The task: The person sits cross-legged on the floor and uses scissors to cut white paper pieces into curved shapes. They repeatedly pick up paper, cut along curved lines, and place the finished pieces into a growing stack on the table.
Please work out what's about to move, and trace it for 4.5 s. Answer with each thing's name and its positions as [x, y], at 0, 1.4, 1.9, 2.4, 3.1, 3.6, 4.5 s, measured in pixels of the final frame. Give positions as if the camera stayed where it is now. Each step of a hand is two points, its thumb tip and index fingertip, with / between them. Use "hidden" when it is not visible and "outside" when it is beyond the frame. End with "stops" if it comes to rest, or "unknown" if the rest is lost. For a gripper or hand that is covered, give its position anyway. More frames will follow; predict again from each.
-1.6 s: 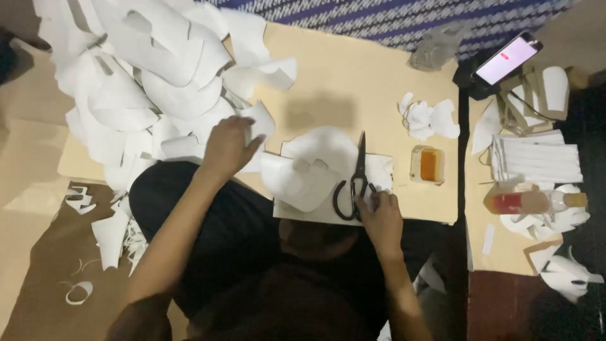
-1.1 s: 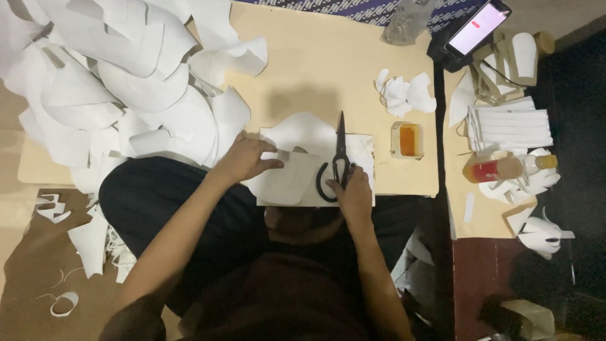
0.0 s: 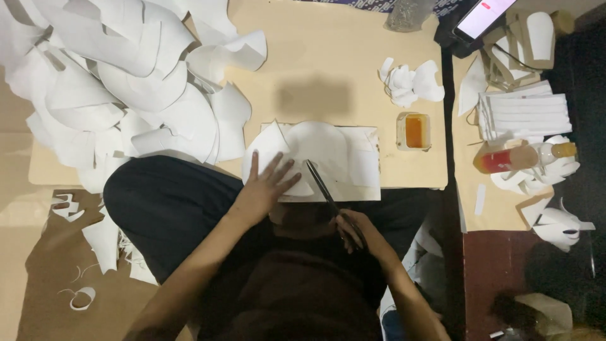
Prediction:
large black scissors: [331, 204] [320, 199] [318, 204] [319, 203] [361, 168] [435, 149] [348, 177]
white notched curved paper piece: [270, 159] [272, 171] [272, 177] [277, 177] [282, 178] [263, 145] [290, 152]
white notched curved paper piece: [319, 147] [310, 153] [272, 131] [282, 138] [295, 148] [387, 141] [307, 128]
left hand: [289, 200]/[299, 174] [256, 162]/[281, 142] [287, 165]/[287, 161] [288, 161]/[285, 158] [286, 157]/[284, 155] [307, 148]/[289, 120] [274, 155]/[272, 149]
right hand: [336, 214]/[333, 226] [335, 205]/[322, 224] [338, 234]/[320, 224] [316, 220]/[329, 228] [360, 185]/[346, 177] [377, 152]/[409, 153] [321, 177]/[334, 180]

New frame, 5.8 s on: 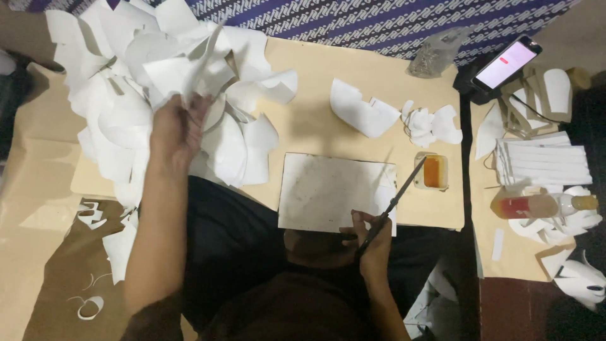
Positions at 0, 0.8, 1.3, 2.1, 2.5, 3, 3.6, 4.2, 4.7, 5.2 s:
large black scissors: [384, 215] [379, 221] [385, 236] [370, 248] [384, 251] [377, 236] [370, 224] [361, 209] [393, 189] [396, 179]
white notched curved paper piece: [185, 78] [294, 198] [291, 217] [296, 209] [300, 208] [303, 189] [302, 180] [302, 168] [266, 166] [282, 192]
white notched curved paper piece: hidden hidden [339, 209] [335, 222] [349, 221] [352, 204] [342, 193] [330, 185] [318, 184] [318, 184]
left hand: [185, 91]/[191, 91] [303, 180]/[304, 166] [303, 191]/[311, 160] [302, 204]/[288, 206] [304, 195]/[311, 186] [312, 189]/[305, 191] [309, 183]/[305, 181] [305, 169]/[301, 163] [262, 134]/[255, 134] [291, 190]/[287, 190]
right hand: [356, 211]/[369, 216] [344, 257]/[334, 241] [365, 266]/[335, 257] [355, 280]/[344, 272] [375, 275]/[342, 280] [355, 264]/[332, 266] [346, 239]/[331, 259] [335, 209]/[322, 245] [355, 206]/[367, 206] [355, 186]/[355, 188]

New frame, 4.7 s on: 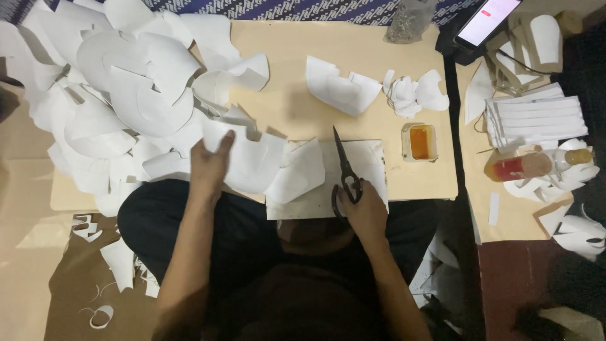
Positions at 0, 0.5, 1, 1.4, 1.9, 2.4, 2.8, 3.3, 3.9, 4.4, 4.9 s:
large black scissors: [347, 173] [338, 165] [331, 160] [331, 160] [331, 160] [331, 160] [331, 160] [331, 160] [330, 170] [364, 180] [334, 221]
white notched curved paper piece: [244, 159] [267, 183] [262, 181] [272, 175] [283, 162] [285, 152] [281, 145] [329, 79] hidden hidden hidden
white notched curved paper piece: [301, 170] [301, 170] [301, 169] [321, 174] [416, 168] [305, 170] [300, 159] [345, 85] stops
white notched curved paper piece: [150, 104] [150, 104] [150, 104] [150, 104] [150, 104] [150, 104] [150, 104] [150, 104] [139, 83] [290, 183] [256, 195]
left hand: [231, 126]/[226, 128] [273, 181]/[271, 181] [274, 184]/[256, 193] [295, 176]/[280, 164] [244, 154]/[266, 150] [292, 170]/[284, 154] [274, 155]/[269, 150] [216, 155]/[214, 150] [138, 99]/[98, 81] [271, 170]/[275, 146] [275, 172]/[262, 165]
right hand: [340, 189]/[354, 187] [336, 169]/[338, 170] [306, 188]/[298, 179] [321, 189]/[350, 165] [390, 178]/[395, 171] [326, 168]/[340, 157] [323, 162]/[327, 160] [365, 114]/[388, 107] [334, 190]/[354, 177] [360, 202]/[350, 180] [346, 258]/[330, 223]

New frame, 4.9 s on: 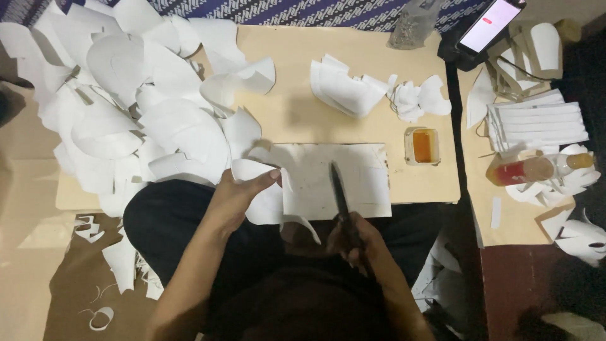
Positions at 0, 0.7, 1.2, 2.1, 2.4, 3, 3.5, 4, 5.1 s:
large black scissors: [345, 218] [333, 230] [333, 248] [331, 234] [324, 229] [335, 167] [341, 201] [341, 201] [332, 167]
white notched curved paper piece: [263, 194] [278, 189] [276, 220] [286, 187] [287, 186] [268, 171] [289, 171] [282, 178] [360, 77]
left hand: [282, 172]/[268, 165] [283, 173]/[285, 175] [283, 209]/[288, 203] [292, 177]/[292, 170] [292, 172]/[292, 167] [270, 151]/[262, 144] [274, 142]/[257, 143] [243, 149]/[258, 149] [186, 148]/[173, 116]
right hand: [351, 258]/[335, 223] [329, 239]/[327, 252] [363, 270]/[336, 272] [349, 254]/[325, 262] [327, 243]/[317, 253] [335, 185]/[347, 174] [353, 149]/[348, 155] [370, 123]/[382, 119] [333, 192]/[352, 176]

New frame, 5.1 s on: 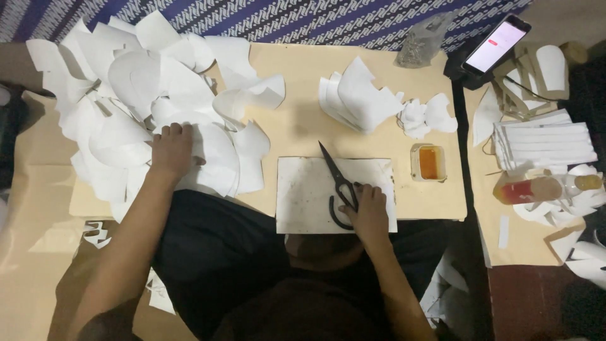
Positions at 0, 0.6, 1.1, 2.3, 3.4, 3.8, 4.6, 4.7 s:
large black scissors: [340, 182] [357, 196] [393, 176] [383, 185] [344, 261] [343, 263] [355, 175] [350, 178]
white notched curved paper piece: [194, 142] [211, 134] [266, 178] [290, 214] [294, 237] [297, 244] [271, 252] [273, 253]
white notched curved paper piece: hidden [273, 180] [334, 194] [255, 158] [284, 176] [284, 184] [301, 191] [303, 194]
left hand: [199, 160]/[188, 129] [176, 127]/[209, 141] [236, 184]/[259, 161] [281, 195]/[291, 196] [290, 214]/[299, 200] [290, 217]/[295, 211] [275, 192]/[279, 198] [277, 196]/[281, 199]
right hand: [340, 206]/[359, 191] [334, 209]/[341, 208] [357, 183]/[375, 164] [380, 203]/[372, 196] [342, 283]/[335, 264] [368, 281]/[340, 263] [352, 190]/[370, 183] [350, 191]/[365, 184]

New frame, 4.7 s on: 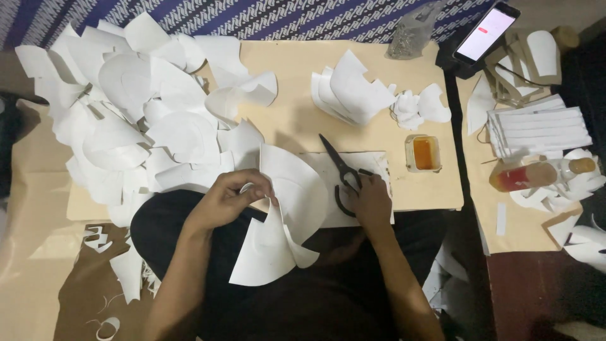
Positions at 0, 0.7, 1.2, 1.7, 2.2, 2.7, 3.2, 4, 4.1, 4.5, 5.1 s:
large black scissors: [345, 172] [370, 185] [370, 185] [370, 185] [370, 185] [342, 171] [350, 175] [373, 174] [364, 174] [362, 186] [383, 204]
white notched curved paper piece: [267, 248] [398, 150] [323, 179] [312, 175] [364, 85] stops
white notched curved paper piece: [295, 189] [291, 179] [279, 184] [278, 156] [349, 92] hidden hidden hidden hidden hidden hidden
white notched curved paper piece: hidden hidden hidden [183, 140] [183, 140] [182, 135] [182, 141] [299, 257] [282, 242] [292, 233] [298, 222]
white notched curved paper piece: hidden hidden hidden hidden hidden hidden hidden [301, 161] [310, 170] [326, 181] [318, 162]
left hand: [269, 192]/[274, 196] [265, 167]/[274, 165] [239, 157]/[283, 158] [266, 156]/[284, 161] [233, 173]/[235, 167] [201, 128]/[175, 114] [173, 124]/[165, 116] [259, 158]/[281, 157] [271, 161]/[297, 173] [275, 204]/[295, 202] [249, 181]/[310, 180]
right hand: [345, 186]/[360, 178] [428, 159]/[420, 154] [341, 179]/[351, 183] [329, 184]/[329, 180] [365, 115]/[375, 115] [345, 197]/[362, 187] [352, 200]/[367, 189] [347, 208]/[343, 191] [324, 216]/[325, 196] [321, 193]/[351, 189] [337, 197]/[367, 203]

